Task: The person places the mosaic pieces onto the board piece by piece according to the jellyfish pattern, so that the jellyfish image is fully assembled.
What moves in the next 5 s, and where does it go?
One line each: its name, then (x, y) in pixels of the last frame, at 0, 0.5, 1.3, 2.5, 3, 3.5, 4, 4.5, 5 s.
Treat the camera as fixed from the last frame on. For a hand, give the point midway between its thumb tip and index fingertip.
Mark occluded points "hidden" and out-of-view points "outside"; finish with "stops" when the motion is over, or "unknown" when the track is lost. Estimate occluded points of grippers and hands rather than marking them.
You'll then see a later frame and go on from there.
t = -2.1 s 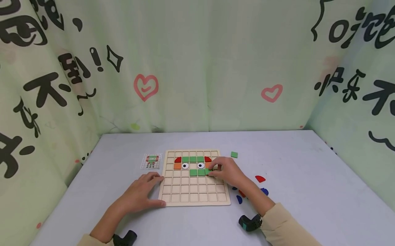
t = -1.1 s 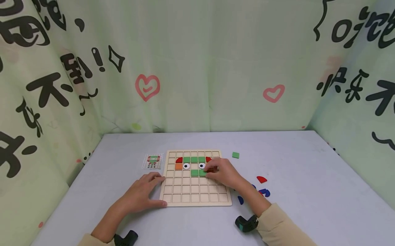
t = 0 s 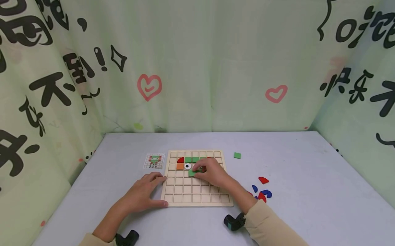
red quarter-circle tile: (264, 180) (264, 180) (264, 180) hidden hidden (263, 179) (261, 178) (246, 175) (238, 174)
right hand: (198, 172) (194, 173) (203, 172) (237, 171) (250, 173) (262, 177) (263, 177) (248, 173) (240, 173)

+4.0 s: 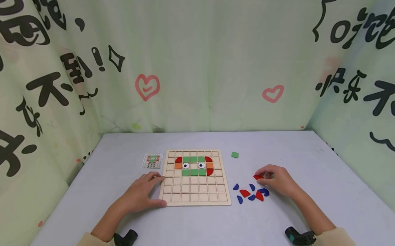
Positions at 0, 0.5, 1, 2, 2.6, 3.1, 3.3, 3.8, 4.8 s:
red quarter-circle tile: (258, 177) (243, 173) (235, 173) (233, 171) (225, 170) (213, 172) (210, 172) (205, 173) (198, 173)
right hand: (260, 176) (246, 172) (237, 172) (238, 170) (230, 169) (218, 171) (216, 171) (210, 172) (204, 172)

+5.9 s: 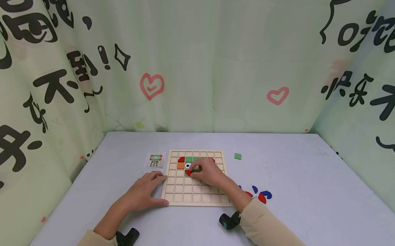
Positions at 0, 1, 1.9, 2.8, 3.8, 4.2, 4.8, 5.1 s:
red quarter-circle tile: (189, 173) (180, 172) stops
right hand: (195, 173) (187, 172) (190, 172) (207, 170) (236, 173) (245, 178) (250, 187) (249, 192)

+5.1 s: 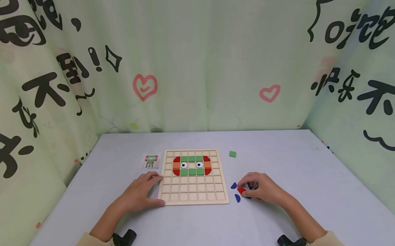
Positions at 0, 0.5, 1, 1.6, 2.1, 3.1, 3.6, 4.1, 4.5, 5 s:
red quarter-circle tile: (242, 191) (241, 189) (241, 188) (236, 184) (225, 182) (210, 180) (208, 180) (205, 178) (204, 178) (200, 179)
right hand: (244, 189) (242, 187) (242, 187) (238, 184) (228, 181) (213, 180) (212, 179) (208, 178) (208, 177) (205, 179)

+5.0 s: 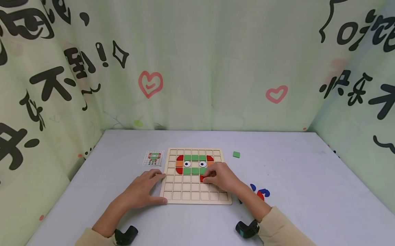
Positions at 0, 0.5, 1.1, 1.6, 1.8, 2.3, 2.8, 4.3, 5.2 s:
green square tile: (236, 154) (236, 154) (236, 154) (236, 154) (236, 154) (236, 154) (236, 157) (210, 168) (197, 177)
right hand: (208, 179) (216, 178) (236, 169) (241, 164) (242, 162) (242, 155) (240, 156) (216, 168) (204, 178)

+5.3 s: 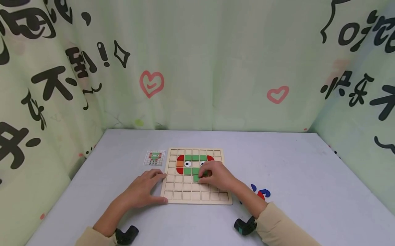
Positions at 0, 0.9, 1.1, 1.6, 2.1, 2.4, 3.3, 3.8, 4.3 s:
red quarter-circle tile: (261, 195) (261, 195) (261, 195) (261, 195) (261, 195) (260, 196) (251, 192) (251, 192) (246, 187)
right hand: (204, 179) (211, 176) (217, 176) (236, 176) (256, 184) (262, 191) (258, 194) (254, 191) (250, 188)

